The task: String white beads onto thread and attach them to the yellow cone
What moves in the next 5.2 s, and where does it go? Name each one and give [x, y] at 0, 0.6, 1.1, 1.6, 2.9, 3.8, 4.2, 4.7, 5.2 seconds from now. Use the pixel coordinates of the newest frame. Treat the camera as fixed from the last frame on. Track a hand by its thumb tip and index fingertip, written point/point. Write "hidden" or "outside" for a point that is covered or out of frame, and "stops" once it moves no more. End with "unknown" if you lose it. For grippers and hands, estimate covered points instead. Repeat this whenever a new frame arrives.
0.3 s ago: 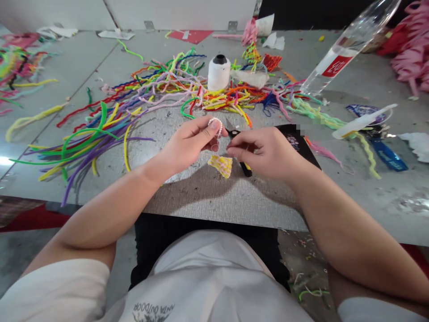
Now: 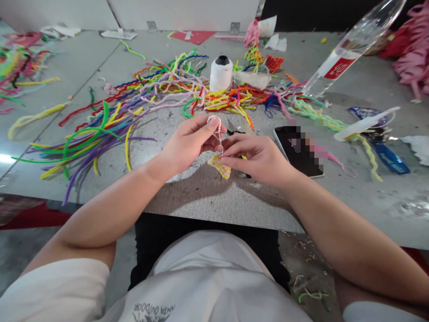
white bead string on thread: [215, 122] [220, 128] [216, 122] [222, 130] [219, 126] [214, 121] [210, 117] [217, 125] [223, 131]
yellow beaded cone: [220, 165] [220, 168] [223, 165] [225, 168] [225, 164] [225, 164] [225, 164] [226, 164] [231, 165]
left hand: [224, 115]/[222, 134] [231, 125]/[228, 146] [226, 118]/[224, 136] [234, 127]/[229, 145] [229, 124]/[226, 139] [223, 117]/[220, 135] [217, 111]/[216, 130] [228, 120]/[223, 139] [229, 126]/[229, 144]
right hand: [218, 161]/[220, 163] [220, 159]/[221, 164] [223, 154]/[220, 159] [230, 159]/[226, 153] [226, 143]/[234, 146] [235, 136]/[241, 132] [236, 136]/[241, 132] [237, 126]/[248, 126] [238, 124]/[245, 122]

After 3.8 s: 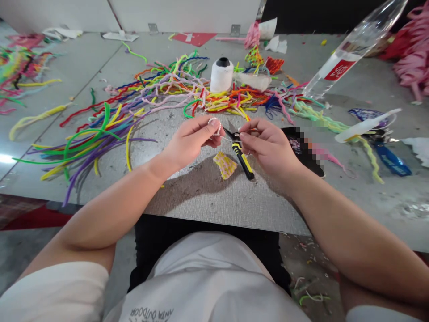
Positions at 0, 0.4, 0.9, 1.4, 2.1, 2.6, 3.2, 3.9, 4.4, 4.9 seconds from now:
white bead string on thread: [215, 123] [211, 119] [218, 127] [224, 133] [217, 128] [217, 126] [227, 139] stops
left hand: [224, 120]/[221, 137] [218, 113]/[217, 132] [229, 123]/[224, 141] [230, 128]/[230, 146] [223, 118]/[219, 135] [226, 119]/[222, 137] [237, 136]/[230, 153] [230, 135]/[229, 149] [228, 132]/[227, 147] [232, 135]/[229, 147]
right hand: [235, 137]/[242, 133] [237, 138]/[242, 134] [239, 129]/[249, 129] [240, 126]/[247, 124] [232, 154]/[240, 155] [231, 145]/[239, 150] [235, 138]/[245, 150] [226, 159]/[234, 155] [234, 151]/[239, 152] [240, 149]/[250, 148]

